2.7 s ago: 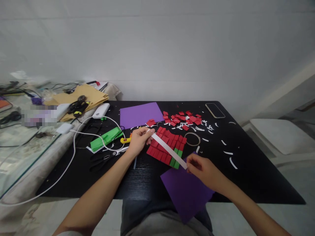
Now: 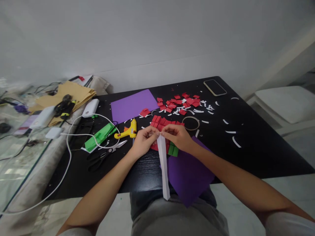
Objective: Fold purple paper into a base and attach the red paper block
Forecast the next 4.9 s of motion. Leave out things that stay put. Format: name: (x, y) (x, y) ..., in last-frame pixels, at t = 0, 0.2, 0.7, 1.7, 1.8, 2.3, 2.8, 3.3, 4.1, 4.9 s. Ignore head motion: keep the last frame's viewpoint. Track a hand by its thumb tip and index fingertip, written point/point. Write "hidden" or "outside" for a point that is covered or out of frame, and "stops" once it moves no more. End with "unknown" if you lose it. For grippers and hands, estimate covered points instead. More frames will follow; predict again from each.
white paper strip: (164, 165) (164, 166) (167, 165) (163, 157) (163, 157) (166, 159) (153, 158) (155, 156) (159, 154) (165, 153)
left hand: (162, 132)/(159, 136) (162, 131)/(159, 135) (160, 129)/(158, 132) (160, 129)/(156, 135) (160, 130)/(156, 135) (160, 129)/(156, 133) (159, 128)/(155, 130) (159, 131)/(156, 137) (159, 130)/(153, 138) (160, 132)/(157, 140)

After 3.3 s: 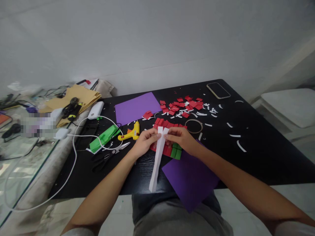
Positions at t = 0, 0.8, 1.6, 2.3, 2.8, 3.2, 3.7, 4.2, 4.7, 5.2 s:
white paper strip: (158, 158) (162, 156) (168, 156) (166, 150) (166, 148) (161, 145) (159, 144) (158, 139) (159, 138) (159, 135)
left hand: (162, 134)/(159, 139) (162, 132)/(156, 140) (163, 134)/(160, 143) (160, 132)/(157, 140) (160, 133)/(157, 142) (160, 134)/(155, 143) (159, 134)/(156, 142) (158, 133)/(155, 141) (160, 135)/(155, 144) (161, 136)/(155, 145)

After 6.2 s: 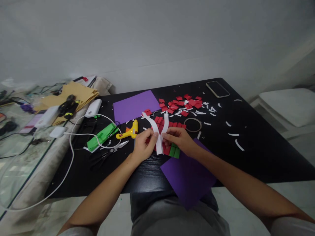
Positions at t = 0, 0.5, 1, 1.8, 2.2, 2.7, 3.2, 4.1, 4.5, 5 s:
white paper strip: (156, 130) (155, 129) (155, 130) (154, 128) (156, 125) (157, 126) (158, 127) (157, 126) (161, 131) (167, 131)
white paper strip: hidden hidden hidden hidden hidden hidden hidden (167, 127) (177, 118) (174, 117)
left hand: (157, 134)/(153, 142) (156, 134)/(153, 142) (157, 135)/(152, 143) (156, 133)/(152, 141) (157, 133)/(154, 140) (162, 137)/(156, 142) (162, 135)/(157, 143) (158, 131)/(155, 137) (164, 136)/(161, 134) (166, 138)/(164, 136)
right hand: (161, 136)/(164, 140) (160, 137)/(164, 141) (160, 140)/(162, 144) (160, 137)/(163, 141) (161, 136)/(163, 138) (159, 141)/(163, 144) (162, 141)/(163, 144) (163, 139)/(164, 138) (178, 128)/(174, 115) (167, 128)/(165, 126)

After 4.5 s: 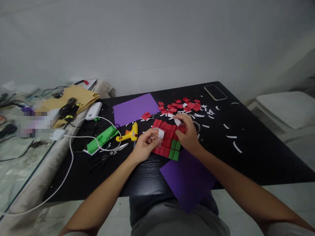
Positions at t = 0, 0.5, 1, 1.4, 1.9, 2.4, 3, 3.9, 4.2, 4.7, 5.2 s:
white paper strip: (160, 134) (166, 134) (166, 129) (165, 131) (165, 130) (164, 129) (163, 127) (165, 132) (164, 134) stops
left hand: (163, 139)/(160, 136) (165, 140)/(163, 139) (162, 135)/(157, 135) (162, 135)/(156, 132) (159, 132)/(154, 128) (158, 132)/(155, 130) (156, 129)/(154, 127) (158, 140)/(162, 138) (155, 146)/(163, 136) (162, 141)/(163, 137) (162, 137)/(161, 139)
right hand: (177, 130)/(173, 118) (166, 131)/(164, 128) (170, 127)/(169, 125) (165, 132)/(165, 123) (166, 129)/(171, 125) (169, 125)/(173, 122) (170, 124)/(173, 122) (169, 126)/(171, 124) (168, 127)/(170, 125) (166, 130)/(168, 127) (163, 134)/(166, 131)

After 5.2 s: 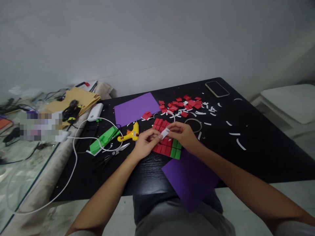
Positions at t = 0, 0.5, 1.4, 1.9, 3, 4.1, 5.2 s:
white paper strip: (165, 133) (163, 133) (163, 134) (162, 134) (152, 125) (156, 131) (159, 130)
left hand: (164, 136)/(162, 138) (162, 135)/(160, 138) (162, 135)/(160, 138) (155, 130)/(159, 137) (152, 127)/(151, 129) (157, 131)/(153, 133) (159, 132)/(157, 133)
right hand: (164, 133)/(167, 130) (164, 134)/(164, 131) (163, 134)/(164, 129) (168, 126)/(169, 125) (178, 120)/(174, 119) (168, 136)/(167, 137) (168, 144)/(169, 137)

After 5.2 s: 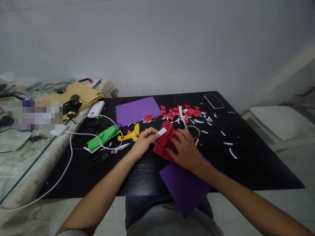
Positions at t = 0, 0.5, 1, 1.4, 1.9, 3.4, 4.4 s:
white paper strip: (161, 132) (165, 137) (168, 139) (172, 142) (176, 155) (159, 139) (148, 128)
red and green paper block with purple backing: (166, 141) (169, 143) (173, 144) (176, 146) (181, 146) (172, 129) (170, 130)
dark purple paper sheet: (187, 181) (183, 180) (192, 180) (196, 181) stops
left hand: (161, 134)/(159, 136) (165, 138)/(163, 140) (168, 140)/(166, 142) (171, 144)/(169, 146) (178, 155)/(176, 156) (163, 137)/(159, 139) (150, 126)/(148, 128)
right hand: (167, 148)/(168, 140) (165, 154)/(163, 141) (175, 145)/(173, 136) (180, 143)/(179, 143) (184, 141)/(183, 135) (173, 122)/(177, 120) (177, 129)/(178, 124)

